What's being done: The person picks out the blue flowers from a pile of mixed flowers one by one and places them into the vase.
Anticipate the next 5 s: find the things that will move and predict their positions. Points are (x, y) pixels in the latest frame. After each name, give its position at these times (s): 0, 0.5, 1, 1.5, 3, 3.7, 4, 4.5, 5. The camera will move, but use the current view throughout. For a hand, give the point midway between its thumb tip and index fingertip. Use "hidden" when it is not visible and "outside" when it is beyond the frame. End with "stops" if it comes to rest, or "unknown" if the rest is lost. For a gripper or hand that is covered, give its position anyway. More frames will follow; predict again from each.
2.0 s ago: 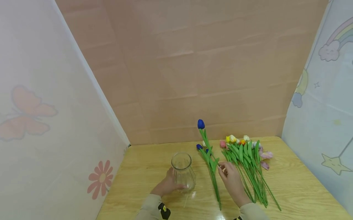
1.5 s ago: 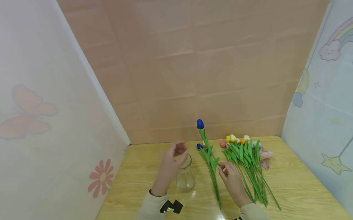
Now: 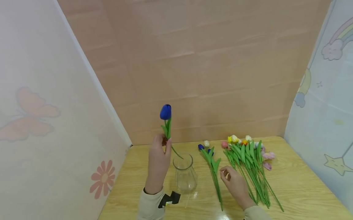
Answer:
blue tulip: (168, 133) (187, 152) (184, 149) stops
white tulip: (211, 159) (211, 159) (211, 159) (211, 159) (211, 159) (212, 161) (213, 158) (235, 145) (249, 154)
left hand: (173, 140) (189, 159) (173, 153) (178, 182) (184, 183) stops
right hand: (224, 175) (224, 175) (224, 176) (224, 177) (217, 172) (215, 170) (218, 162) (242, 156) (256, 165)

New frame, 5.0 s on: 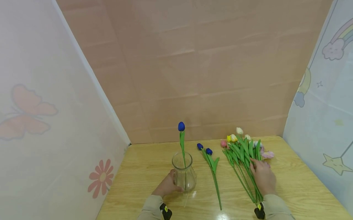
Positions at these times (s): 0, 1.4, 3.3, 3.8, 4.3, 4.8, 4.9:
blue tulip: (214, 169) (214, 168) (215, 150) (213, 153) (211, 155) (173, 137) (165, 138)
left hand: (183, 182) (183, 182) (174, 150) (216, 164) (217, 157) (180, 138) (170, 137)
right hand: (255, 165) (220, 178) (223, 167) (222, 169) (219, 173) stops

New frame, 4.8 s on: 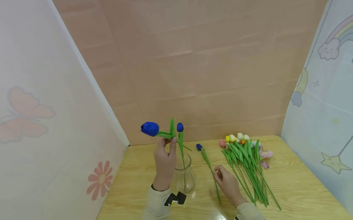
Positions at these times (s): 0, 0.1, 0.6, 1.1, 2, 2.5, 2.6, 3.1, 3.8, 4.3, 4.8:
blue tulip: (172, 137) (163, 138) (175, 154) (180, 157) stops
blue tulip: (208, 163) (208, 163) (208, 163) (208, 163) (208, 163) (208, 163) (208, 163) (208, 163) (211, 164) (213, 145) (211, 143)
left hand: (178, 138) (168, 138) (179, 154) (180, 157) (181, 183) stops
right hand: (218, 174) (218, 174) (218, 175) (218, 175) (219, 177) (218, 177) (218, 177) (219, 184) (220, 181) (223, 169) (225, 167)

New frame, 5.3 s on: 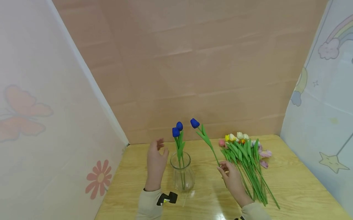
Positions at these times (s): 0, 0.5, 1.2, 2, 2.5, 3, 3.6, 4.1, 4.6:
blue tulip: (181, 144) (181, 144) (181, 144) (181, 144) (181, 144) (181, 144) (181, 144) (181, 144) (189, 142)
blue tulip: (180, 155) (180, 155) (180, 155) (180, 155) (180, 155) (180, 155) (180, 155) (180, 155) (188, 149)
blue tulip: (210, 144) (207, 147) (201, 146) (154, 142) (175, 149) (179, 152) (180, 152) (180, 152) (188, 148)
clear glass vase: (183, 172) (183, 172) (183, 172) (183, 172) (183, 172) (183, 172) (183, 172) (184, 172) (191, 167)
left hand: (168, 146) (209, 154) (207, 145) (162, 139) (178, 153) (180, 155) (172, 167) (181, 181) (189, 176)
right hand: (222, 168) (220, 170) (217, 173) stops

